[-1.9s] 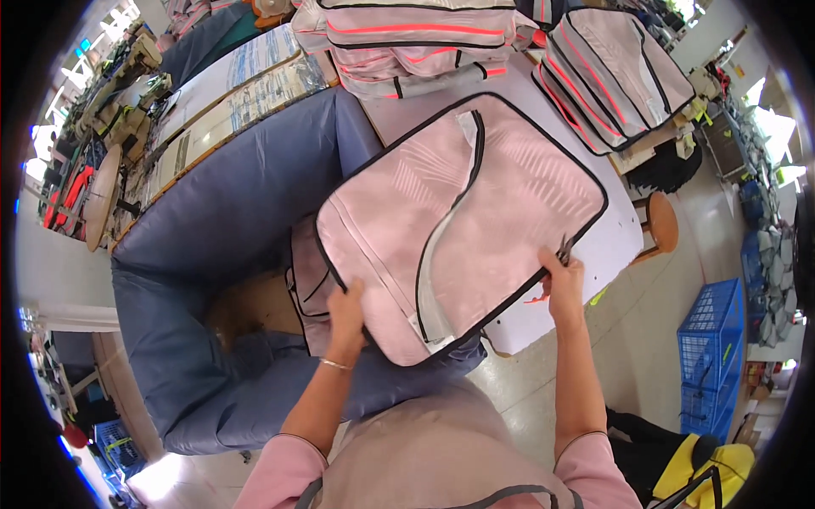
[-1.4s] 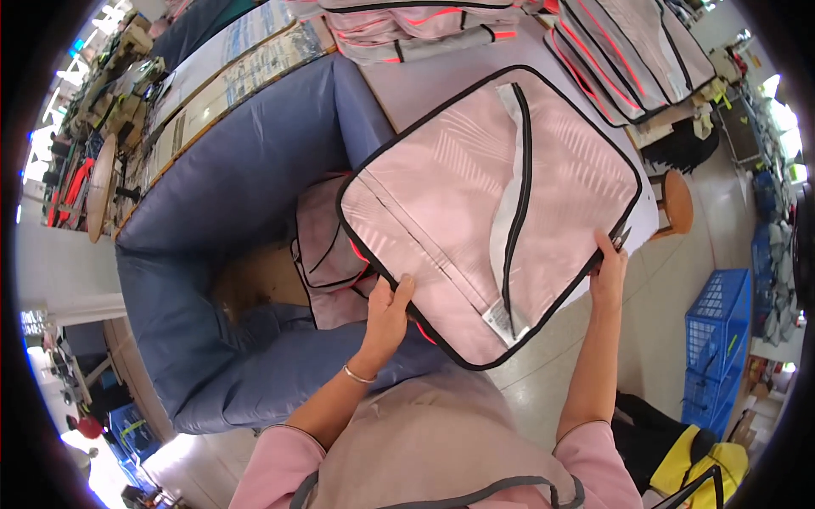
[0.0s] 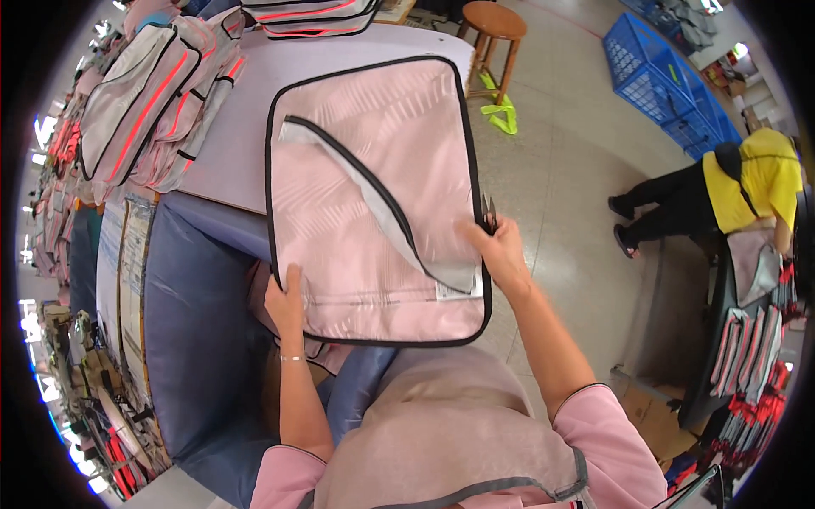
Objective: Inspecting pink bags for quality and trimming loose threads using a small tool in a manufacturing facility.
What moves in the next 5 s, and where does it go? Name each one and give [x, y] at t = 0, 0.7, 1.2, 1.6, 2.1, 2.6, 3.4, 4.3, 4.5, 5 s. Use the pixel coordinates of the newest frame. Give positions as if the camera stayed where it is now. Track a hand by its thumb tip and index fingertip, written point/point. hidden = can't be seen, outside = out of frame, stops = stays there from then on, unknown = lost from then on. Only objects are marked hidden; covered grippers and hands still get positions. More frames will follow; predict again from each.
pink bag with black trim: [376, 204] [396, 259] [612, 283] [689, 362] [776, 363] [783, 352] [777, 345] hidden hidden hidden
small black thread snips: [489, 216] [579, 320] [615, 370] [663, 427] [736, 443] [739, 423] [740, 394] [616, 359] [578, 332] [428, 260]
left hand: [293, 266]/[287, 271] [298, 316]/[288, 319] [488, 340]/[464, 320] [657, 356]/[643, 344] [791, 329]/[787, 326] [768, 326]/[770, 324] [650, 384]/[647, 381] [508, 430]/[505, 424] [504, 423]/[498, 418] [392, 457]/[382, 454]
right hand: [463, 228]/[464, 229] [458, 275]/[466, 281] [614, 363]/[605, 365] [667, 419]/[660, 421] [742, 430]/[740, 431] [776, 386]/[773, 387] [742, 382]/[742, 381] [606, 364]/[608, 366] [569, 339]/[574, 341] [415, 267]/[423, 266]

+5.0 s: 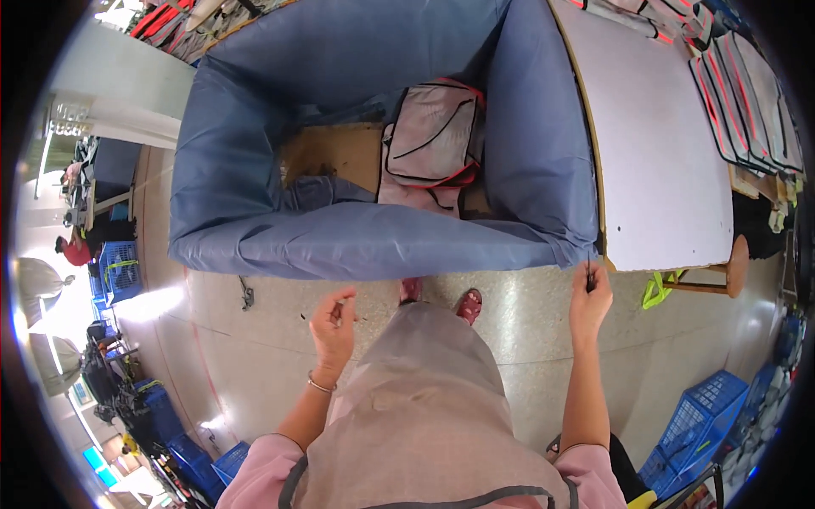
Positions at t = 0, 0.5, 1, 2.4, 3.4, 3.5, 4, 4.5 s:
pink bag with black trim and red lining: [433, 132] [433, 132] [437, 136] [425, 138] [426, 120] [425, 124] [400, 134] [403, 122]
small black thread snips: [590, 277] [566, 259] [581, 300] [564, 269] [519, 207] [514, 191] [520, 159] [523, 76]
left hand: [353, 304]/[352, 291] [401, 186]/[406, 183] [402, 187]/[402, 191] [399, 115]/[407, 117] [365, 63]/[383, 63] [366, 59]/[385, 58] [315, 65]/[337, 60] [290, 59]/[321, 54]
right hand: [580, 267]/[581, 273] [566, 254]/[575, 243] [585, 285]/[591, 288] [565, 275]/[571, 262] [502, 200]/[528, 188] [490, 181]/[514, 163] [499, 149]/[514, 125] [507, 77]/[518, 57]

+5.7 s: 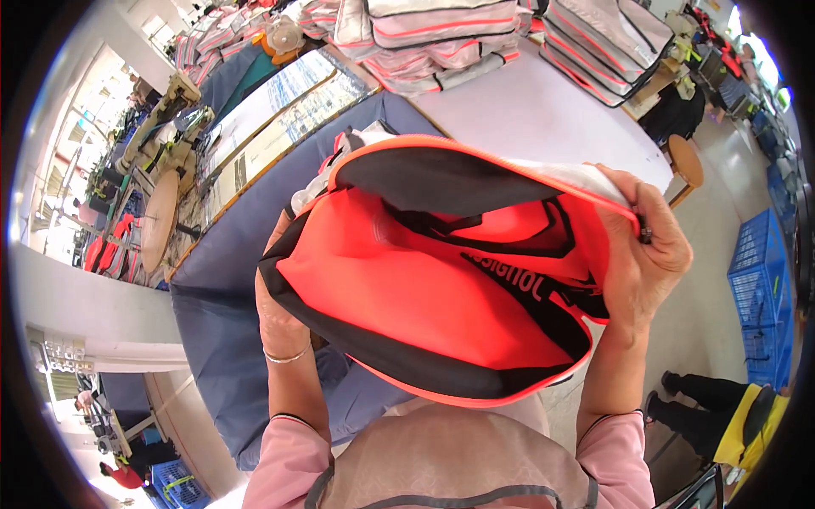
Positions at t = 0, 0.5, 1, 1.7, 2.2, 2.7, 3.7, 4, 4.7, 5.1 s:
pink bag with black trim and red lining: [439, 261] [573, 179] [534, 209] [533, 207] [520, 215] [520, 221] [513, 218] stops
small black thread snips: [641, 229] [573, 295] [538, 322] [548, 315] [583, 317] [599, 283] [548, 281] [581, 253] [570, 275] [574, 266]
left hand: [289, 228]/[302, 194] [417, 134]/[428, 103] [454, 266]/[469, 264] [467, 272]/[467, 258] [427, 262]/[424, 263] [427, 264]/[428, 273] [455, 294]/[440, 287] [475, 307]/[464, 288] [438, 250]/[435, 248] [447, 255]/[442, 241]
right hand: [601, 198]/[606, 174] [734, 151]/[740, 122] [539, 319]/[531, 300] [541, 314]/[540, 291] [566, 309]/[569, 303] [592, 277]/[595, 282] [546, 283]/[555, 271] [573, 256]/[572, 266] [559, 278]/[559, 282] [562, 259]/[567, 248]

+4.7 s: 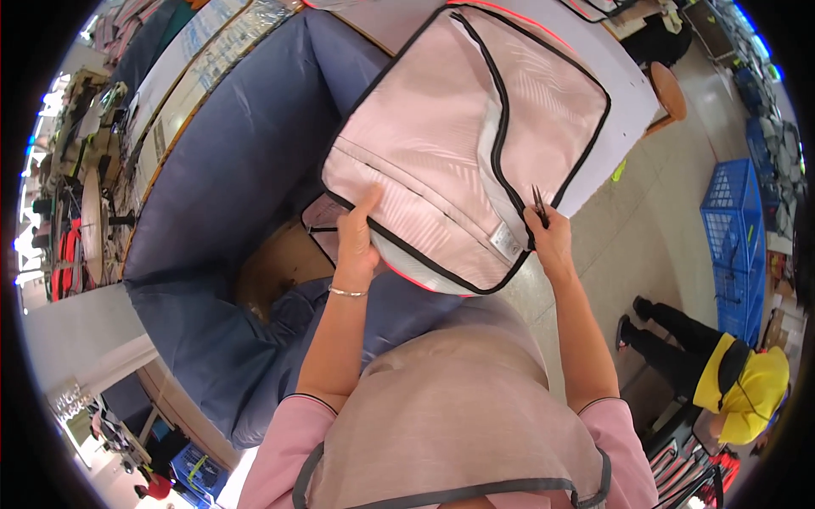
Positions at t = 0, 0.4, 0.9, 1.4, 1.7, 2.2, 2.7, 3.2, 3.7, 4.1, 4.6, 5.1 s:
pink bag with black trim and red lining: [465, 150] [466, 149] [483, 153] [483, 157] [482, 159] [482, 162] [481, 174] [484, 182] [485, 180] [490, 168] [484, 164] [480, 165]
small black thread snips: [540, 207] [546, 204] [435, 193] [434, 190] [440, 189] [485, 175] [495, 181] [491, 255] [515, 244] [492, 191] [610, 216] [579, 218]
left hand: [376, 189]/[375, 183] [387, 196]/[381, 176] [417, 227]/[431, 202] unknown
right hand: [527, 211]/[526, 215] [532, 196]/[538, 180] [437, 206]/[452, 188] [442, 200]/[454, 190] [445, 195]/[457, 186] [478, 182]/[482, 176] [505, 190]/[490, 194] [496, 268]/[509, 261] [502, 253]/[516, 240] [486, 199]/[497, 184] [604, 203]/[597, 212] [571, 207]/[574, 208]

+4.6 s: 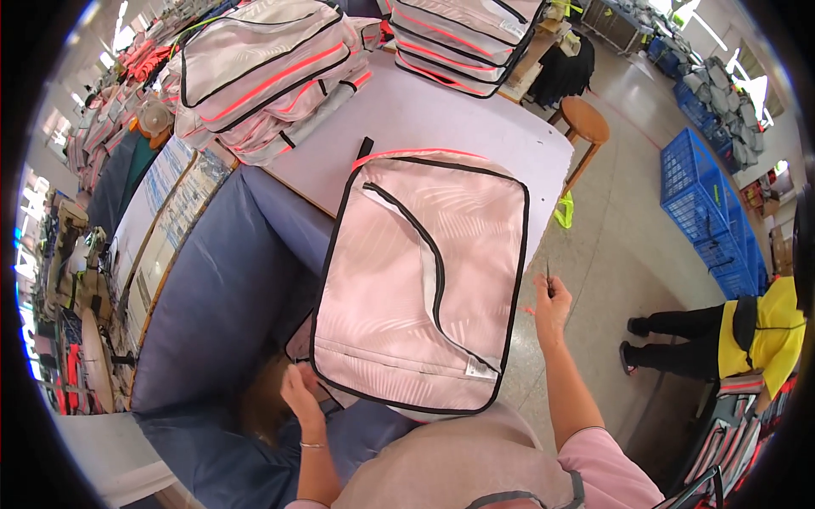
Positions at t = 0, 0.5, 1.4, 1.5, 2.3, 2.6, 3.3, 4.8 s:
pink bag with black trim and red lining: [420, 282] [419, 282] [438, 262] [441, 270] [491, 277] [481, 278] [429, 286] [469, 369]
small black thread snips: [550, 285] [523, 297] [549, 274] [551, 269] [562, 287] [562, 286] [559, 308] [552, 404]
left hand: [290, 366]/[308, 367] [366, 152]/[354, 143] [351, 128]/[377, 137] [345, 145]/[361, 154] [428, 275]/[436, 282] [394, 283]/[405, 285] [348, 301]/[345, 298] [361, 381]/[363, 349]
right hand: [540, 276]/[537, 287] [512, 291]/[516, 289] [536, 275]/[533, 277] [538, 269]/[535, 272] [554, 288]/[550, 292] [554, 288]/[551, 292] [547, 314]/[545, 314] [538, 414]/[533, 408]

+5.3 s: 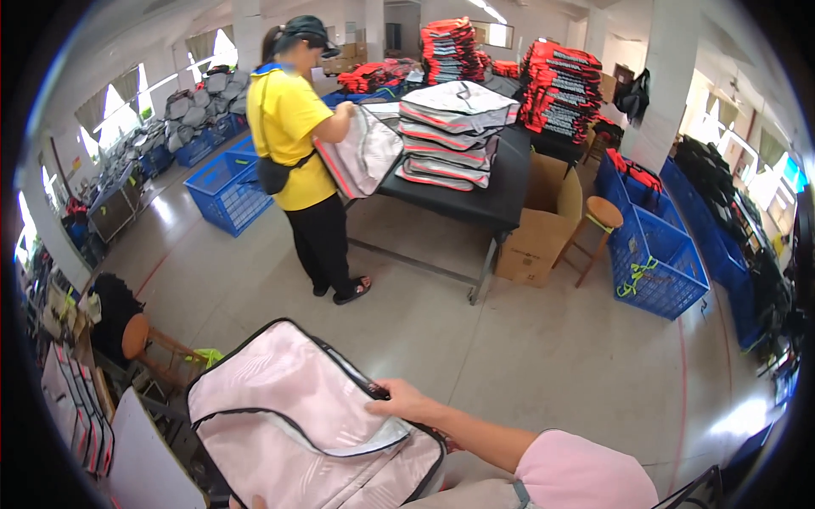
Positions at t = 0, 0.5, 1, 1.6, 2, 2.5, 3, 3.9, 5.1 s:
pink bag with black trim and red lining: [312, 426] [450, 240] [467, 70] [446, 91] [437, 95] hidden hidden hidden hidden
small black thread snips: [379, 392] [547, 260] [551, 104] [509, 115] [487, 122] [386, 273] [309, 439] outside hidden
left hand: [259, 496]/[247, 494] [363, 264]/[352, 246] [411, 15]/outside [359, 239]/[358, 241] [416, 281]/[413, 285] [509, 342]/[500, 309] outside unknown
right hand: [367, 408]/[371, 401] [530, 267]/[534, 264] [531, 100]/[534, 102] [474, 108]/[480, 110] [475, 125]/[474, 124] [385, 286]/[392, 285] [319, 449]/[323, 444] outside outside

